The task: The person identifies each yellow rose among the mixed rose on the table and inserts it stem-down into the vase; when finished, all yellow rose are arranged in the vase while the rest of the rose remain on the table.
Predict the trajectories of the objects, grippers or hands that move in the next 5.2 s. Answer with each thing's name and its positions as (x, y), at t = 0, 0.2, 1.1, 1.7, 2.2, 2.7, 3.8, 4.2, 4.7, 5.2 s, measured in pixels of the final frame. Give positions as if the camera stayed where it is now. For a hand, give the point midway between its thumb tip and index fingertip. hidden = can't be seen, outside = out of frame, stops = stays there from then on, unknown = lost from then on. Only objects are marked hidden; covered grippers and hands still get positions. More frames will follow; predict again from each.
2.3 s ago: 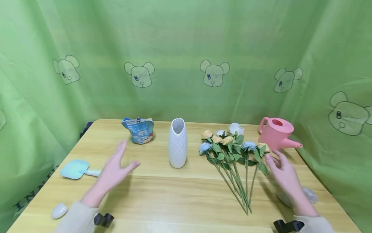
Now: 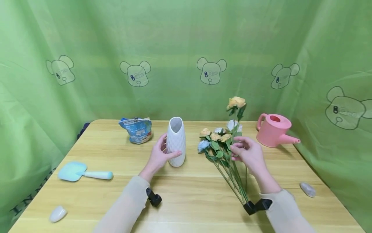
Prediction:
yellow rose: (236, 103) (221, 93) (178, 43) (162, 66) (170, 113) stops
yellow rose: (226, 138) (226, 138) (226, 138) (226, 138) (226, 138) (226, 138) (226, 138) (226, 137) (229, 135) (229, 124)
right hand: (239, 142) (226, 134) (187, 93) (185, 108) (198, 120) (219, 129) (244, 161) (243, 164) (244, 162) (244, 153)

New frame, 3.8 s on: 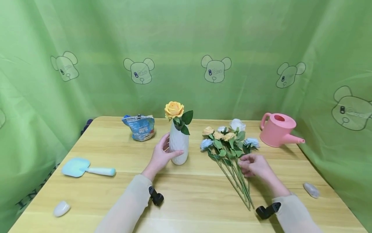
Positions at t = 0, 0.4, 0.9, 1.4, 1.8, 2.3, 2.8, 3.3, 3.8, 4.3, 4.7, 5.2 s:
yellow rose: (229, 137) (229, 136) (232, 134) (233, 124) (231, 110) (229, 78) (230, 32) (208, 38) (180, 65) (173, 97) stops
right hand: (247, 161) (246, 163) (247, 161) (247, 153) (240, 142) (229, 116) (216, 81) (202, 84) (194, 104) (205, 118) (217, 125) (233, 141)

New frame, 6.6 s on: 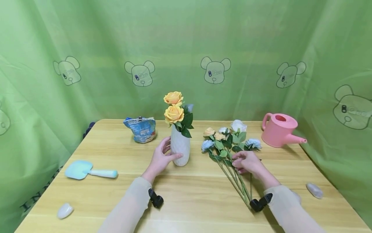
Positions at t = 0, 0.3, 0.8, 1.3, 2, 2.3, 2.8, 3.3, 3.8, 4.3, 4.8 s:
yellow rose: (219, 136) (220, 135) (225, 119) (215, 93) (242, 39) (227, 40) (215, 37) (211, 37) (211, 32) (202, 48) (203, 72)
right hand: (241, 160) (243, 157) (243, 148) (229, 131) (223, 84) (213, 85) (208, 86) (206, 86) (207, 84) (202, 94) (204, 109)

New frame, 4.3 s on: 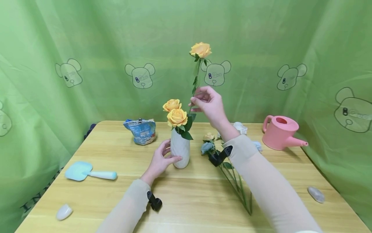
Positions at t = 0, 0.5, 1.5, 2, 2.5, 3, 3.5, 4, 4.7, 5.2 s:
yellow rose: (201, 50) (202, 75) (202, 74) (197, 75) (189, 75) (191, 84) (190, 89) stops
yellow rose: (209, 137) (209, 137) (209, 137) (209, 137) (209, 137) (209, 137) (209, 137) (209, 137) (208, 138) (225, 112)
right hand: (202, 96) (203, 111) (214, 95) (202, 98) (196, 97) (196, 105) (216, 113) (231, 146) (230, 157) (235, 140)

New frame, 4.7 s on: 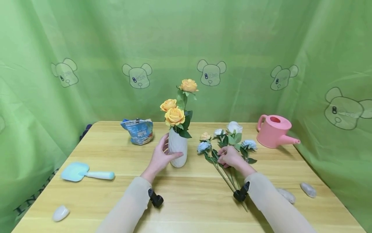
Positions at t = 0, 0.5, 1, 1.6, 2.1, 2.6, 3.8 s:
yellow rose: (205, 137) (222, 111) (263, 78) (265, 78) (268, 77) (253, 78) (231, 91)
right hand: (227, 156) (231, 139) (235, 104) (233, 96) (233, 94) (226, 98) (215, 106)

